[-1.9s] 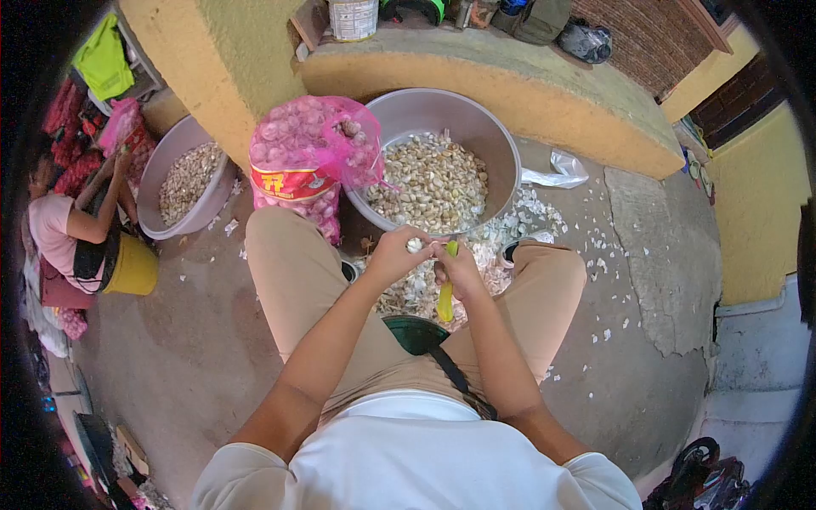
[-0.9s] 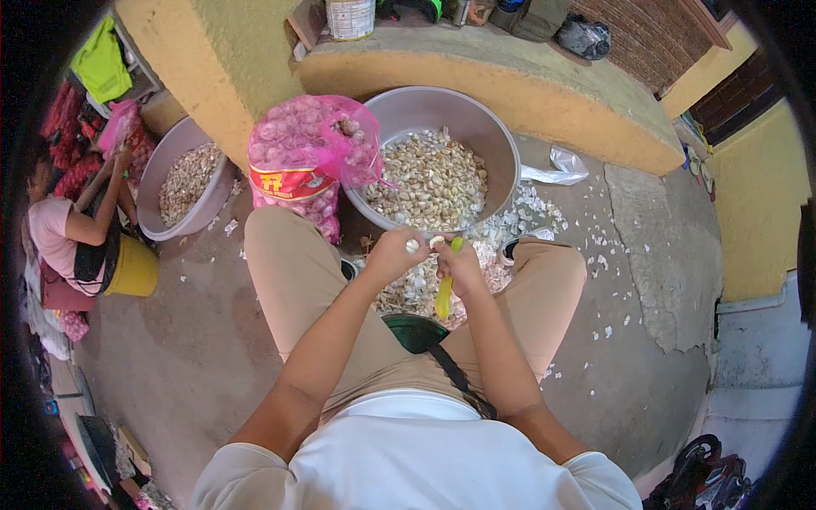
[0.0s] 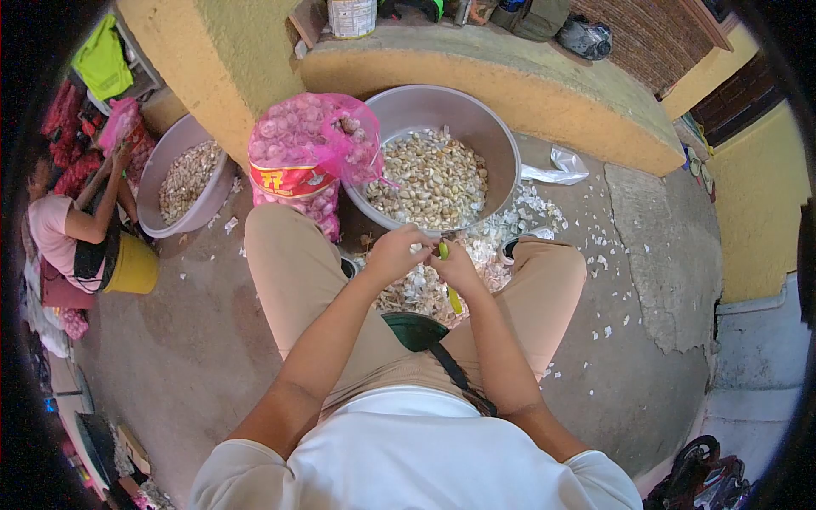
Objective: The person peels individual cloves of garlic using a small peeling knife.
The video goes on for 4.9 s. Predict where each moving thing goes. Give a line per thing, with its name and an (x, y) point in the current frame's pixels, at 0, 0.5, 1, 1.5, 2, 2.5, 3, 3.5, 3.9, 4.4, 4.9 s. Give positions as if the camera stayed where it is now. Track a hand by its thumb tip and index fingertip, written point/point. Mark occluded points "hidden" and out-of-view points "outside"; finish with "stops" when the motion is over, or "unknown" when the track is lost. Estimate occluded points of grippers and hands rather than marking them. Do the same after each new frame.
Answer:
small yellow-green peeling knife: (449, 274) (450, 277) (455, 269) (449, 268) (437, 287) (434, 283) (438, 282) (438, 282) (439, 282) (439, 282) (447, 275)
small cluster of garlic cloves: (417, 247) (393, 227) (406, 236) (415, 233) (411, 224) (420, 241) (420, 245) (423, 245) (424, 249) (421, 248) (416, 233)
left hand: (428, 252)/(430, 245) (408, 224)/(402, 221) (411, 223)/(418, 231) (430, 238)/(420, 227) (416, 224)/(418, 216) (425, 234)/(427, 233) (425, 235)/(420, 241) (430, 242)/(420, 241) (426, 239)/(421, 242) (415, 228)/(412, 237) (415, 223)/(421, 233)
right hand: (428, 256)/(427, 249) (428, 261)/(427, 260) (438, 236)/(436, 234) (434, 242)/(436, 245) (418, 252)/(416, 259) (429, 239)/(419, 259) (427, 240)/(423, 258) (432, 238)/(427, 254) (431, 239)/(423, 255) (435, 240)/(427, 252) (443, 238)/(439, 237)

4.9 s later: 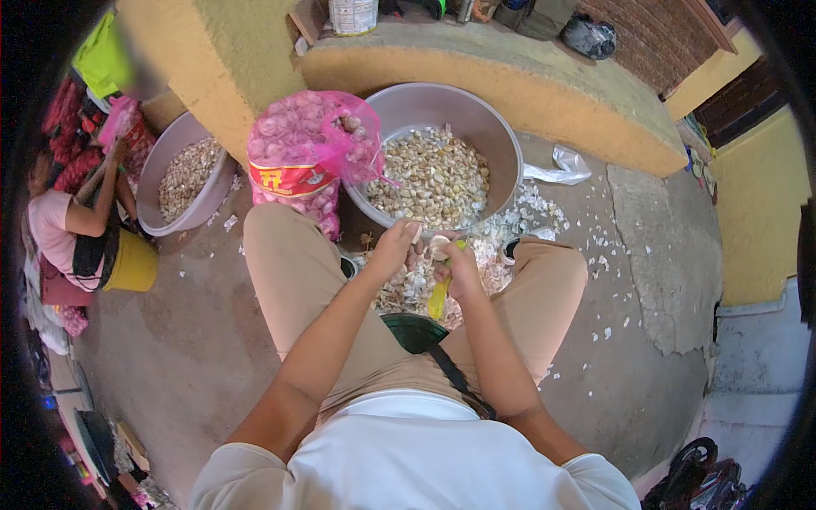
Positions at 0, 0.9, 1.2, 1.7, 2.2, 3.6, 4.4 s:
small cluster of garlic cloves: (416, 233) (418, 244) (424, 242) (418, 240) (422, 243) (424, 243) (430, 254)
left hand: (415, 223)/(421, 233) (415, 231)/(423, 235) (423, 240)/(434, 231) (426, 244)/(421, 237) (420, 235)/(424, 240) (424, 239)/(422, 242) (432, 242)/(422, 257)
right hand: (443, 239)/(438, 238) (419, 254)/(420, 252) (430, 247)/(431, 248) (423, 247)/(426, 246) (426, 249)/(433, 243) (429, 240)/(431, 244) (438, 240)/(431, 244)

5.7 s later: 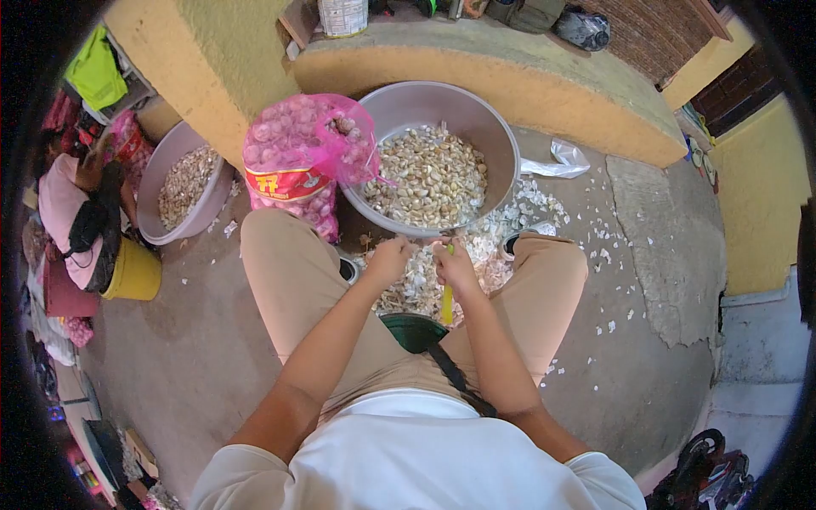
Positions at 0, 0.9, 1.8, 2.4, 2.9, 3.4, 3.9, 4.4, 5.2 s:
small yellow-green peeling knife: (449, 280) (429, 275) (510, 186) (514, 171) (505, 178) (471, 186) (470, 169) (458, 136) (460, 142)
small cluster of garlic cloves: (407, 251) (427, 240) hidden hidden hidden hidden hidden hidden hidden
unpeeled garlic clove: hidden hidden hidden hidden (395, 200) (445, 164) (447, 147) (444, 111) (440, 121)
left hand: (411, 247)/(408, 253) (422, 226)/(433, 238) (395, 205)/(392, 206) (400, 216)/(388, 215) (407, 205)/(398, 206) (444, 166)/(444, 167) (449, 142)/(444, 162) (435, 102)/(447, 113) (441, 115)/(443, 132)
right hand: (435, 244)/(435, 246) (429, 234)/(426, 235) (492, 155)/(487, 156) (501, 153)/(494, 153) (484, 158)/(479, 159) (444, 171)/(454, 165) (440, 155)/(450, 145) (443, 111)/(440, 105) (433, 129)/(441, 122)

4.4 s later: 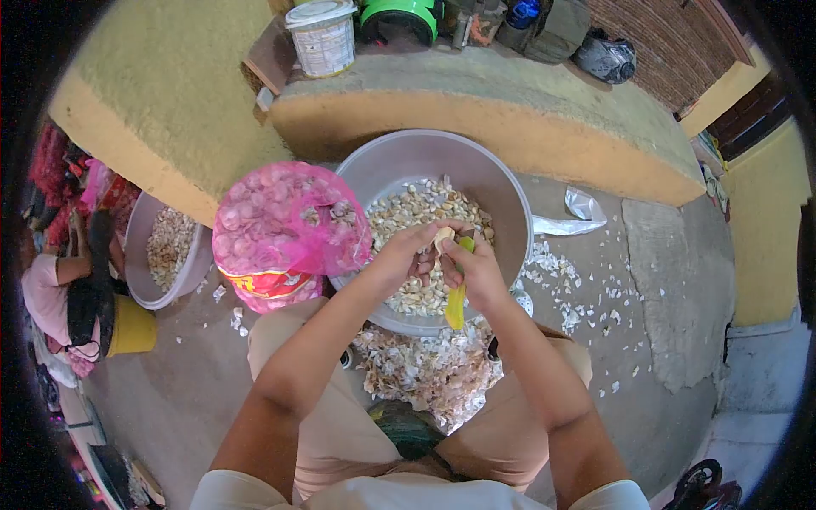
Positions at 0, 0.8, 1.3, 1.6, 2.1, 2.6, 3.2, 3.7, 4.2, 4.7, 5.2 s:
unpeeled garlic clove: (444, 237) (439, 246) (432, 250) (435, 241) hidden hidden hidden hidden hidden hidden hidden
whole white garlic bulb: hidden hidden hidden hidden hidden hidden hidden hidden (348, 237) (409, 254) (416, 263)
left hand: (432, 224)/(449, 234) (439, 238)/(442, 253) (429, 228)/(432, 250) (422, 220)/(432, 250) (430, 271)/(407, 281) (407, 244)/(397, 238) (339, 193)/(339, 191) (338, 192)/(333, 189) (345, 215)/(348, 219) (414, 250)/(414, 242) (426, 252)/(421, 249)
right hand: (442, 243)/(439, 227) (428, 264)/(440, 246) (422, 259)/(436, 247) (430, 244)/(437, 235) (454, 287)/(459, 270) (448, 268)/(459, 249) (442, 268)/(447, 254) (434, 267)/(439, 252) (438, 263)/(444, 256) (412, 278)/(427, 248) (432, 277)/(440, 262)

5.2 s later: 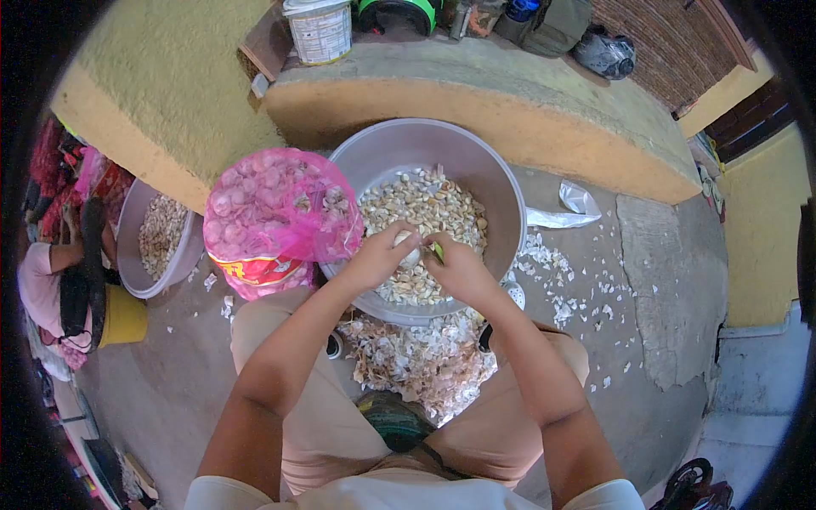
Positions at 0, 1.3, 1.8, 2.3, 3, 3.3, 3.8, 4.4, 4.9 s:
small yellow-green peeling knife: (450, 270) (449, 328) (458, 274) (437, 263) (436, 261) (428, 272) (437, 296) (440, 254) (441, 260)
whole white garlic bulb: (407, 249) (381, 224) (397, 227) (398, 231) (400, 233) (387, 225) (385, 226) (398, 231) (401, 234)
left hand: (417, 238)/(412, 235) (366, 193)/(399, 214) (383, 204)/(410, 213) (384, 209)/(405, 213) (386, 213)/(407, 214) (373, 208)/(394, 212) (370, 201)/(397, 209) (383, 207)/(406, 214) (386, 213)/(408, 218)
right hand: (423, 263)/(431, 248) (415, 347)/(433, 333) (435, 259)/(441, 252) (412, 245)/(423, 248) (413, 236)/(422, 249) (391, 261)/(408, 269) (414, 312)/(421, 291) (413, 247)/(425, 248) (407, 244)/(418, 259)

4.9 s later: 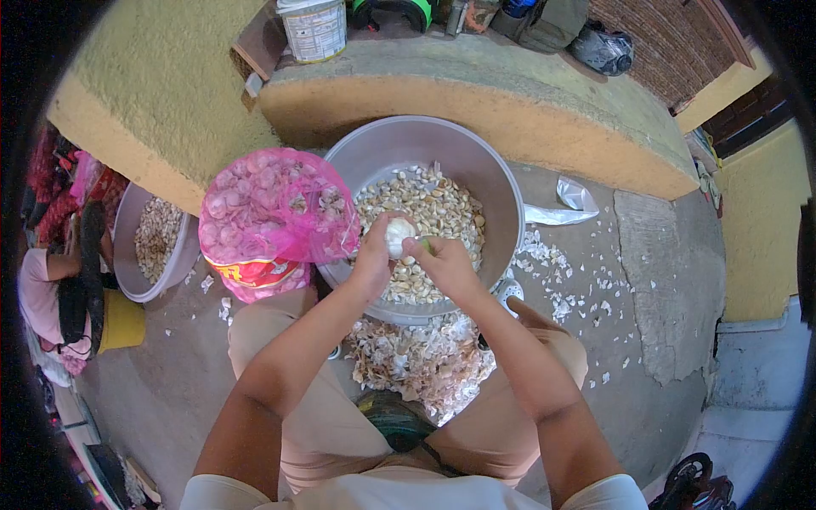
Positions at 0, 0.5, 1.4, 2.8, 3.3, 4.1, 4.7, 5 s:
small yellow-green peeling knife: (440, 261) (430, 312) (435, 253) (435, 247) (456, 247) (452, 294) (446, 257) (449, 274)
whole white garlic bulb: (399, 236) (377, 221) (391, 242) (396, 246) (401, 248) (383, 224) (397, 227) (404, 242)
left hand: (384, 214)/(406, 219) (358, 201)/(386, 206) (384, 206)/(407, 229) (393, 211)/(414, 236) (414, 242)/(414, 243) (376, 215)/(392, 210) (386, 215)/(400, 211) (407, 255)/(415, 223)
right hand: (406, 246)/(417, 260) (405, 327)/(414, 310) (419, 262)/(407, 230) (426, 238)/(423, 212) (438, 234)/(434, 217) (429, 300)/(416, 289) (429, 255)/(426, 215) (428, 265)/(418, 244)

